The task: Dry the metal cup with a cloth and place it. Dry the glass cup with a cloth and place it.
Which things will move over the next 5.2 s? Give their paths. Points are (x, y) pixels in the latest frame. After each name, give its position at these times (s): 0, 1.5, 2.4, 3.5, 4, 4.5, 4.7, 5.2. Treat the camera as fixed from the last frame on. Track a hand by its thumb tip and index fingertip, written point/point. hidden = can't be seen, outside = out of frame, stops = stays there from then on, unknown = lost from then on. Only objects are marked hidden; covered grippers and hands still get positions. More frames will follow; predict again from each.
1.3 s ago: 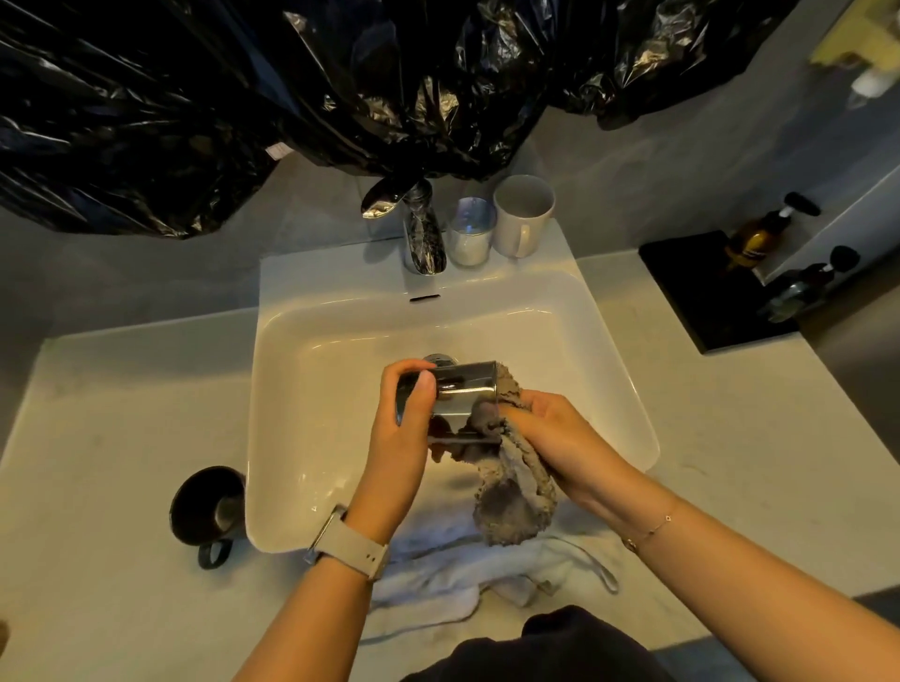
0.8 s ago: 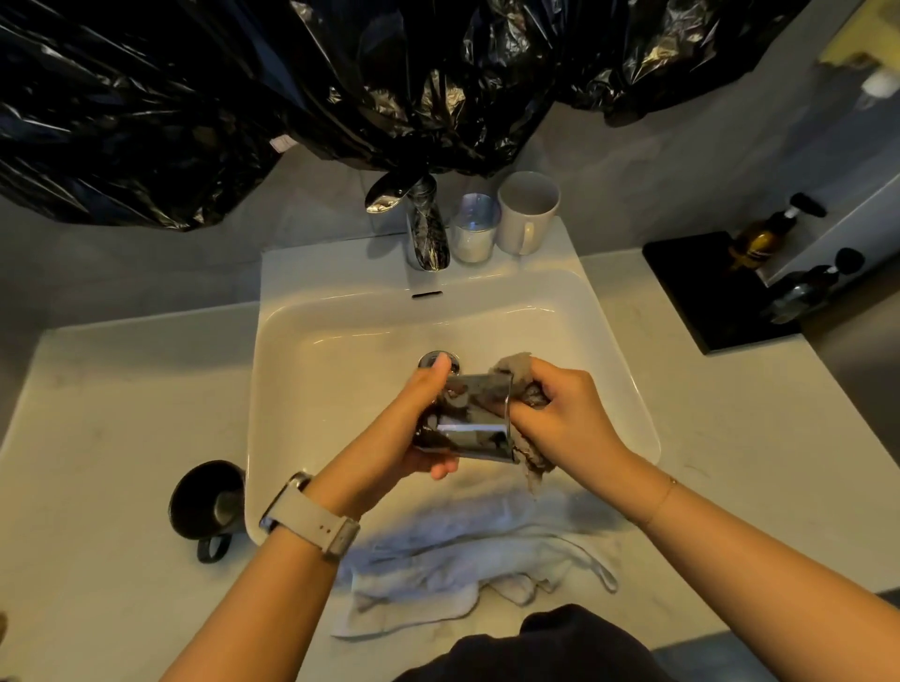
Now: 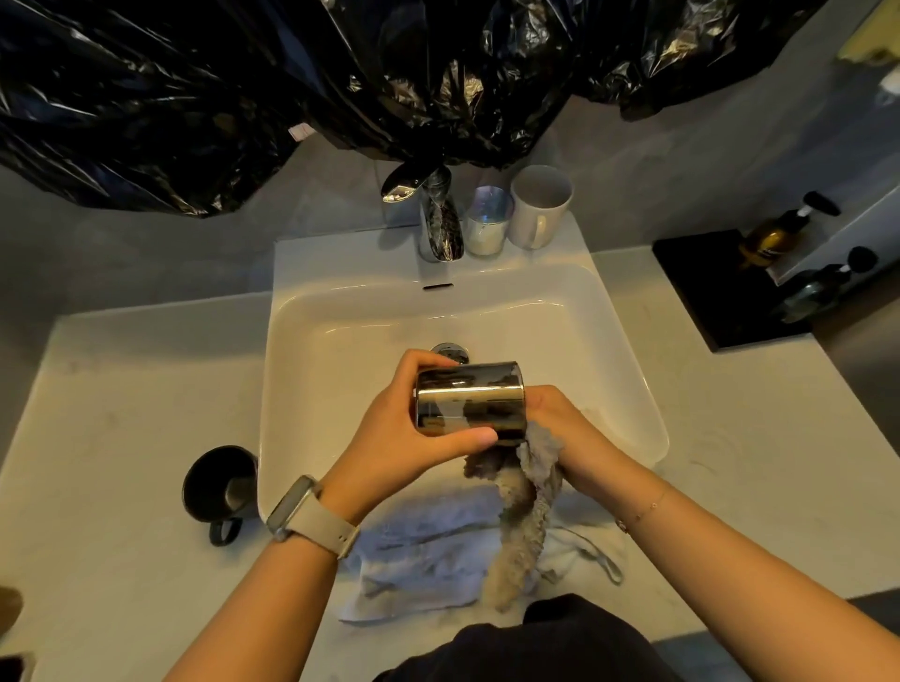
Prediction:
dark metallic cup: (470, 404) (128, 485) (155, 494) stops
clear glass cup: (487, 221) (487, 221) (487, 221) (487, 221) (492, 229) (505, 335) (494, 353) (490, 365)
gray cloth: (520, 499) (305, 433) (341, 404) (579, 318) (570, 332) (602, 361) (610, 380) (614, 395)
left hand: (499, 436)/(459, 369) (154, 487)/(74, 462) (159, 493)/(109, 450) (513, 253)/(459, 223) (514, 252)/(474, 226) (513, 371)/(491, 319) (484, 386)/(491, 332) (479, 392)/(475, 340)
right hand: (500, 409)/(482, 415) (331, 378)/(284, 388) (361, 355)/(329, 361) (596, 296)/(577, 296) (584, 310)/(568, 313) (636, 334)/(604, 335) (652, 348)/(615, 349) (657, 357)/(620, 353)

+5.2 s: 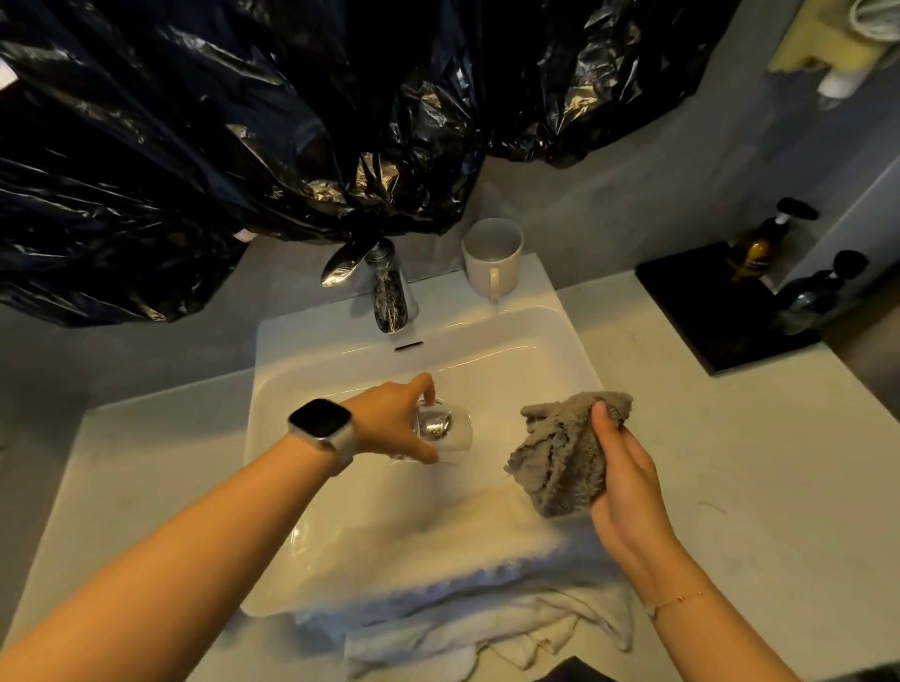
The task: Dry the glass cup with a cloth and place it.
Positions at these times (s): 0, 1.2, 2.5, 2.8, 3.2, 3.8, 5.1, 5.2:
clear glass cup: (443, 429) (419, 509) (439, 492) (462, 487) (449, 510) (443, 492) (433, 502) (434, 503)
gray cloth: (565, 451) (465, 498) (480, 507) (501, 496) (483, 528) (487, 512) (492, 501) (493, 503)
left hand: (438, 456)/(434, 402) (443, 431)/(456, 446) (448, 429)/(481, 468) (452, 426)/(475, 456) (445, 448)/(472, 471) (426, 432)/(499, 463) (438, 467)/(440, 467) (434, 490)/(437, 464)
right hand: (599, 410)/(573, 404) (464, 481)/(477, 435) (455, 562)/(447, 486) (463, 547)/(453, 480) (449, 569)/(440, 498) (428, 562)/(442, 511) (438, 552)/(432, 490) (441, 560)/(433, 490)

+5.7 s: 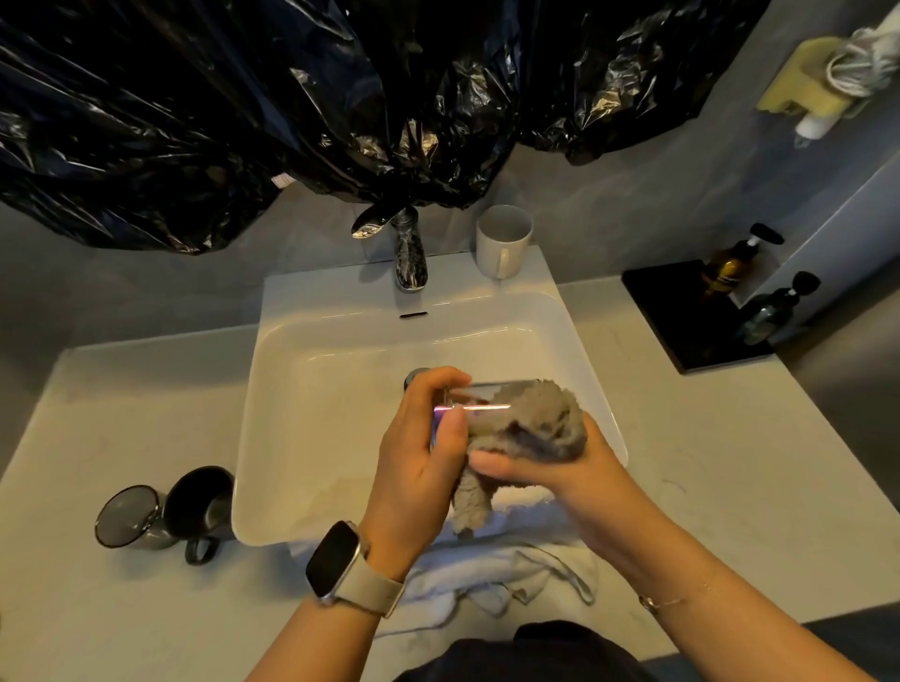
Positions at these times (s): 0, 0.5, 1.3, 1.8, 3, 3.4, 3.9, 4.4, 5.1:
clear glass cup: (482, 409) (502, 415) (474, 424) (474, 426) (464, 434) (471, 454) (478, 441) (474, 447) (503, 438)
gray cloth: (526, 429) (518, 458) (507, 452) (521, 430) (569, 402) (514, 456) (514, 486) (524, 444) (529, 487)
left hand: (457, 403)/(472, 385) (462, 380)/(483, 398) (467, 406)/(473, 419) (466, 404)/(473, 408) (425, 396)/(457, 419) (443, 404)/(463, 438) (439, 405)/(457, 436) (461, 386)/(488, 445) (481, 386)/(490, 416)
right hand: (473, 468)/(467, 418) (470, 476)/(478, 440) (476, 427)/(464, 412) (501, 392)/(499, 393) (540, 402)/(546, 384) (497, 428)/(487, 391) (489, 438)/(486, 434) (499, 426)/(502, 416) (511, 431)/(507, 419)

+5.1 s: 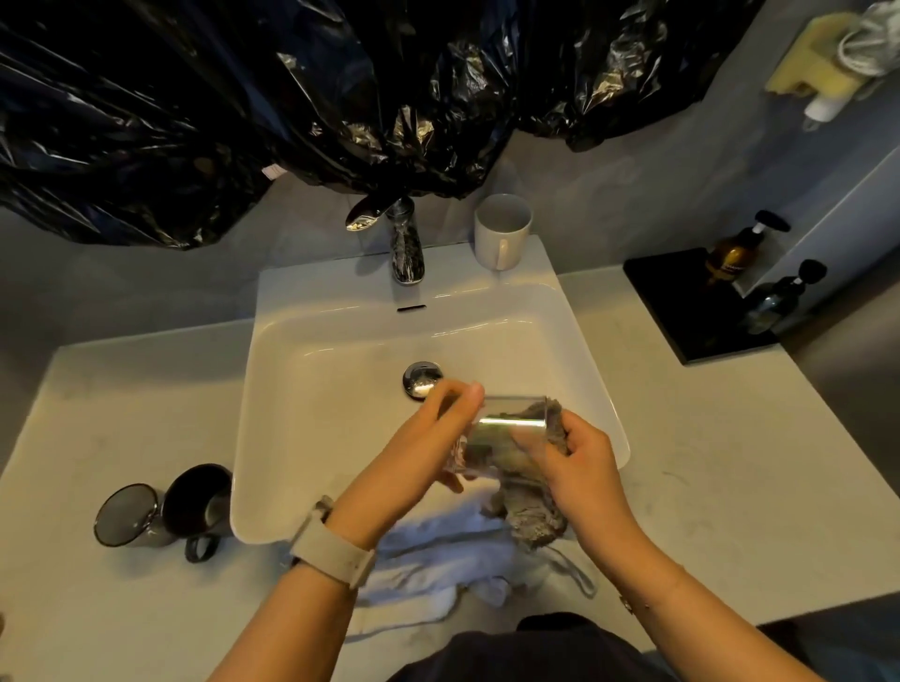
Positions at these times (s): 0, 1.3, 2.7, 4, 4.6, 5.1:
clear glass cup: (502, 436) (494, 445) (480, 464) (447, 423) (459, 422) (419, 413)
gray cloth: (529, 485) (532, 486) (509, 414) (539, 375) (493, 377) (464, 433)
left hand: (479, 384)/(489, 413) (467, 392)/(476, 422) (484, 405)/(508, 450) (464, 386)/(465, 385) (438, 359)/(481, 365) (417, 351)/(434, 375)
right hand: (510, 429)/(506, 417) (503, 433)/(501, 421) (503, 428)/(496, 402) (554, 330)/(552, 324) (477, 399)/(468, 369) (463, 452)/(445, 418)

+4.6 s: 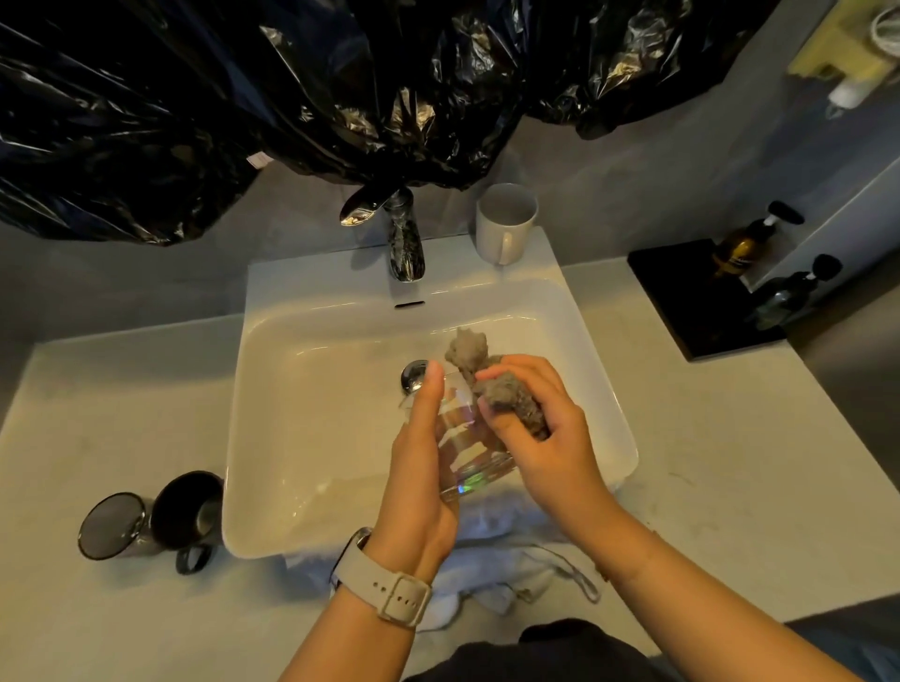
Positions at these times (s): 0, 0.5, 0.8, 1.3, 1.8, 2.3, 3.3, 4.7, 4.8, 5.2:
clear glass cup: (465, 439) (422, 428) (450, 445) (457, 448) (459, 449) (453, 403) (474, 422) (458, 387) (456, 389) (449, 429)
gray cloth: (502, 389) (471, 450) (491, 408) (526, 414) (507, 430) (494, 443) (520, 402) (495, 468) (495, 470) (483, 367)
left hand: (443, 371)/(488, 375) (420, 362)/(437, 382) (424, 389)/(469, 389) (445, 423)/(439, 409) (433, 410)/(459, 433) (458, 386)/(432, 375) (455, 374)/(463, 384) (498, 434)/(449, 348) (490, 429)/(451, 357) (472, 456)/(468, 379)
right hand: (484, 413)/(475, 382) (470, 470)/(450, 434) (479, 425)/(464, 389) (519, 390)/(511, 369) (497, 460)/(476, 427) (505, 375)/(464, 386) (502, 390)/(497, 364) (504, 373)/(462, 402) (493, 377)/(459, 408) (472, 392)/(473, 318)

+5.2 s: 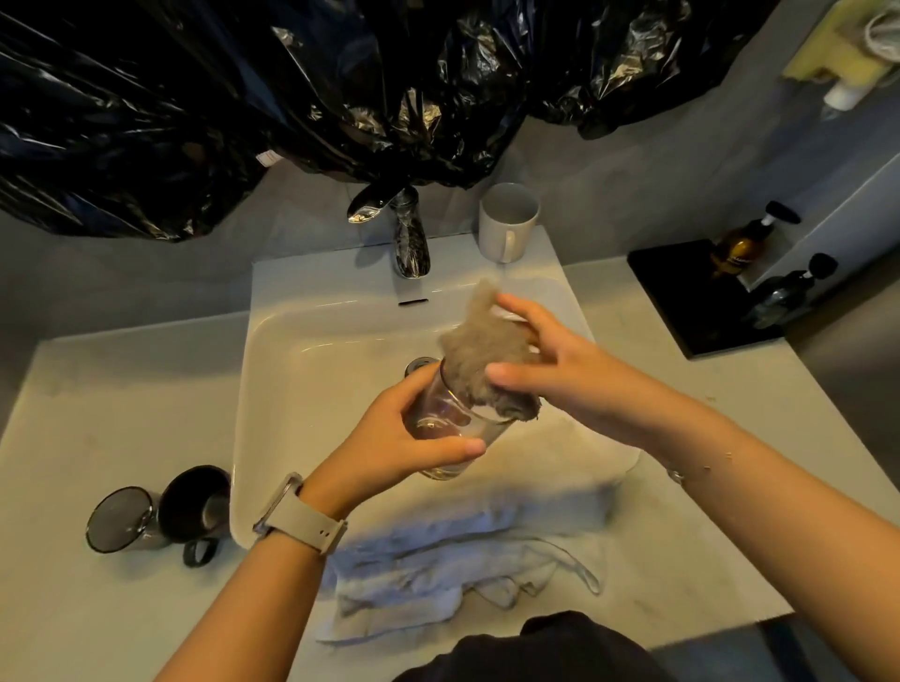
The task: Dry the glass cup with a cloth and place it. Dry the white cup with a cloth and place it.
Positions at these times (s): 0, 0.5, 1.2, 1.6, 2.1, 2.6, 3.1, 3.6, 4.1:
clear glass cup: (457, 419) (441, 410) (461, 426) (459, 433) (429, 453) (362, 445) (174, 403) (159, 447) (167, 454)
gray cloth: (489, 359) (495, 413) (494, 479) (487, 499) (460, 415) (430, 424) (313, 392) (277, 413) (299, 407)
left hand: (480, 445)/(475, 371) (422, 373)/(428, 383) (432, 375)/(439, 397) (432, 384)/(435, 405) (426, 406)/(445, 445) (356, 479)/(363, 401) (203, 426)/(145, 375) (167, 459)/(142, 417) (165, 450)/(130, 407)
right hand: (480, 382)/(480, 312) (462, 393)/(471, 377) (443, 424)/(447, 408) (437, 437)/(428, 423) (445, 440)/(437, 398) (408, 415)/(391, 386) (287, 361)/(324, 342) (257, 388)/(283, 373) (293, 354)/(309, 366)

